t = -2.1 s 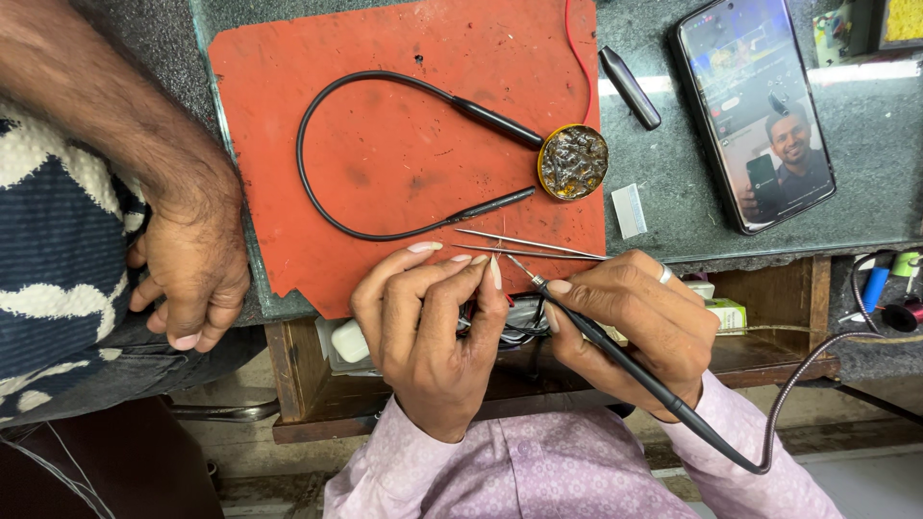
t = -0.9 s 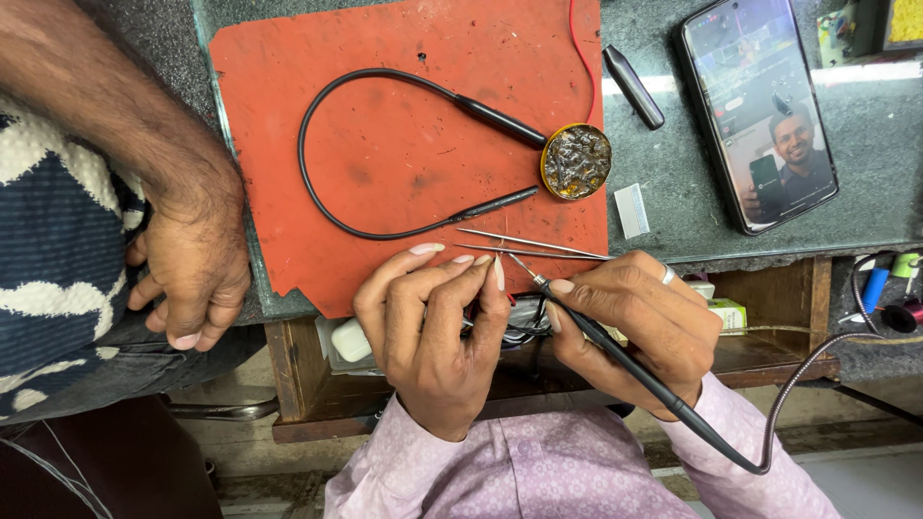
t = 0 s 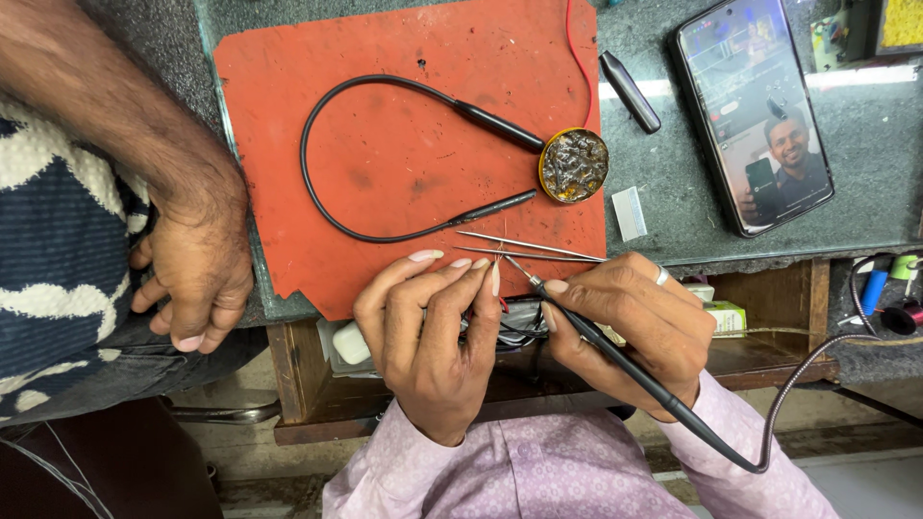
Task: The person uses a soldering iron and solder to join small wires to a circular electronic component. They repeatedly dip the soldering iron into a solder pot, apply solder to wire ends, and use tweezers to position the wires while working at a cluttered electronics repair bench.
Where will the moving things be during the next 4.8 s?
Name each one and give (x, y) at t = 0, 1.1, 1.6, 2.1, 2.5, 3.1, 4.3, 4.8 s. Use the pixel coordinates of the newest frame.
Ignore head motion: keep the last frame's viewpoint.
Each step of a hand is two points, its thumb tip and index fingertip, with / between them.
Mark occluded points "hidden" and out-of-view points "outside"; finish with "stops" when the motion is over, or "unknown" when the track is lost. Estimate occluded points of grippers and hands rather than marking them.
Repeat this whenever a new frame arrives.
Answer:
metal tweezers: (532, 249) (532, 249) (532, 249) (532, 249) (532, 249) (532, 249) (536, 249) (663, 183)
black soldering iron: (625, 368) (626, 368) (623, 365) (625, 366) (625, 365) (625, 366) (619, 313) (719, 283)
right hand: (548, 304)/(562, 285) (549, 302)/(560, 286) (547, 299)/(558, 284) (549, 302)/(562, 286) (548, 301)/(563, 286) (550, 299)/(562, 284) (561, 257)/(572, 240) (680, 200)/(706, 199)

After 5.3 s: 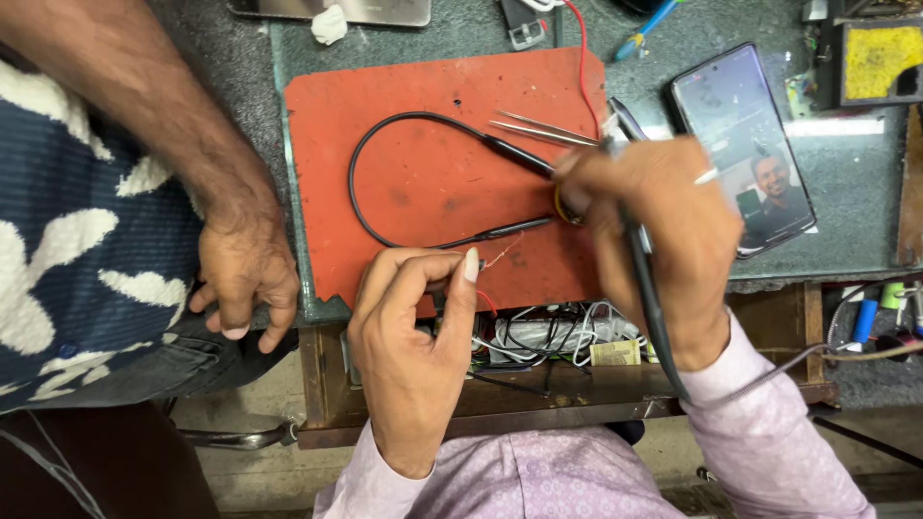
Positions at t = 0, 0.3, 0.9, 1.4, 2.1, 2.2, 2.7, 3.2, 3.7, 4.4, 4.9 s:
black soldering iron: (639, 257) (574, 299) (583, 299) (585, 304) (587, 304) (589, 302) (655, 260) (654, 312) (701, 356) (712, 369) (683, 361)
round yellow solder flux tin: (567, 202) (567, 202) (567, 202) (567, 202) (567, 202) (567, 202) (567, 202) (580, 260) (567, 259) stops
small earbud component with thin wires: (482, 265) (480, 262) (482, 259) (487, 266) (511, 271) (515, 273) (531, 267) (543, 266) (538, 254) (559, 243) (555, 245)
left hand: (470, 264)/(458, 265) (467, 258)/(460, 259) (468, 260)/(461, 257) (486, 276)/(474, 252) (492, 285)/(493, 264) (493, 287)/(498, 264) (513, 282)/(513, 260) (517, 276)/(526, 255) (521, 267)/(523, 250) (538, 258)/(542, 239) (527, 268)/(549, 239)
right hand: (587, 187)/(578, 181) (520, 254)/(510, 241) (521, 254)/(522, 245) (524, 260)/(525, 245) (528, 260)/(528, 245) (537, 262)/(534, 246) (577, 231)/(632, 171) (576, 288)/(621, 228) (649, 301)/(666, 247) (651, 310)/(660, 264) (607, 298)/(636, 281)

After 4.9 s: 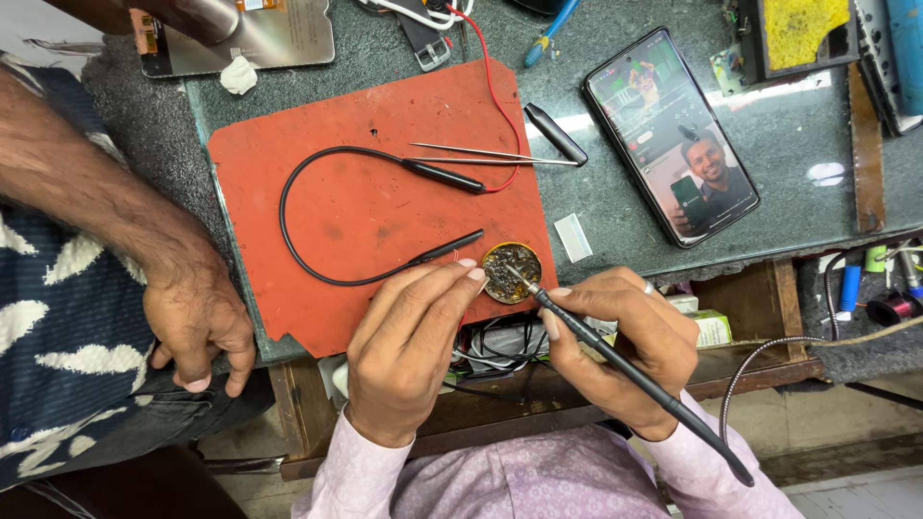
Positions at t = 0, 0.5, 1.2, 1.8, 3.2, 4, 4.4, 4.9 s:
black soldering iron: (626, 369) (616, 361) (612, 359) (608, 298) (612, 351) (622, 352) (623, 354) (588, 347)
round yellow solder flux tin: (511, 272) (511, 272) (511, 272) (524, 248) stops
small earbud component with thin wires: (482, 270) (485, 268) (484, 270) (462, 289) (461, 287) (461, 290) (447, 291) (442, 300)
left hand: (461, 295)/(471, 266) (470, 306)/(478, 269) (465, 306)/(474, 268) (459, 300)/(453, 282) (456, 300)/(451, 283) (459, 313)/(456, 284) (453, 315)/(445, 293) (441, 320)/(429, 304)
right hand: (548, 311)/(570, 293) (535, 305)/(554, 290) (540, 312)/(556, 293) (548, 274)/(571, 224) (518, 308)/(531, 292) (527, 308)/(540, 295) (531, 305)/(543, 292) (507, 300)/(514, 270)

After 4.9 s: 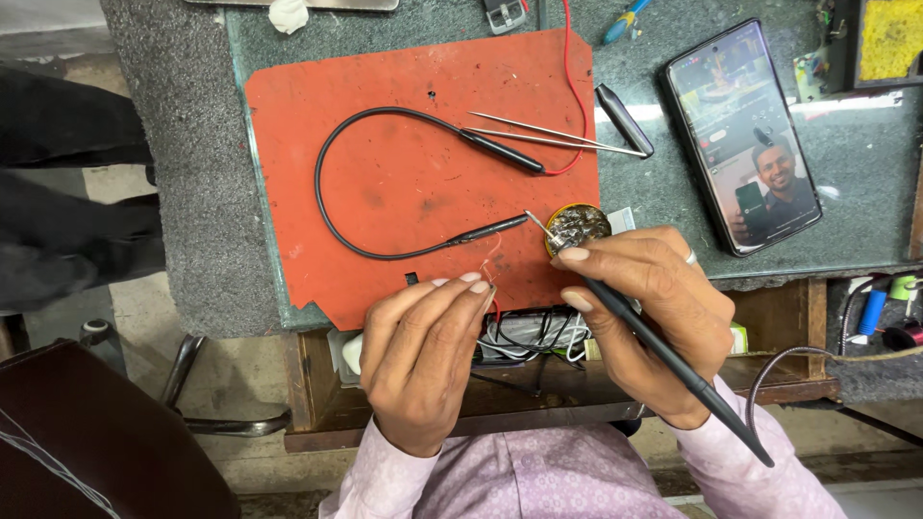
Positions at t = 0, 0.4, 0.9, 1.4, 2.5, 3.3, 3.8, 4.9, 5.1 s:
black soldering iron: (656, 346) (651, 344) (576, 326) (574, 305) (578, 251) (601, 265) (682, 379) (643, 364) (640, 362)
left hand: (483, 299)/(478, 282) (485, 296)/(480, 283) (476, 296)/(469, 281) (465, 291)/(458, 275) (485, 304)/(487, 283) (485, 297)/(475, 293) stops
right hand: (565, 287)/(583, 256) (569, 293)/(585, 265) (533, 281)/(498, 249) (518, 258)/(502, 238) (506, 251)/(533, 172) (533, 243)/(565, 190) (621, 324)/(615, 288) (548, 308)/(569, 298) (545, 308)/(566, 294)

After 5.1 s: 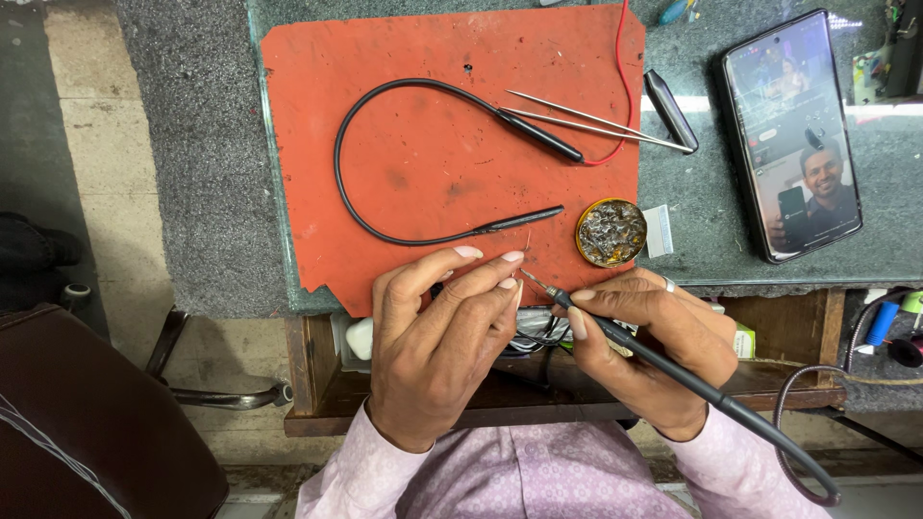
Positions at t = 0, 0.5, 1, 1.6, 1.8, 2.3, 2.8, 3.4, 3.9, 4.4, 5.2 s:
black soldering iron: (672, 372) (670, 367) (680, 368) (678, 371) (675, 368) (678, 366) (675, 366) (680, 367) (728, 346) (722, 363) (897, 300)
right hand: (571, 307)/(598, 295) (571, 304)/(596, 290) (579, 303)/(601, 294) (579, 304)/(601, 294) (573, 304)/(595, 291) (575, 302)/(595, 290) (571, 301)/(594, 287) (584, 301)/(600, 292) (655, 277)/(673, 262) (629, 275)/(645, 255) (830, 187)/(825, 164)

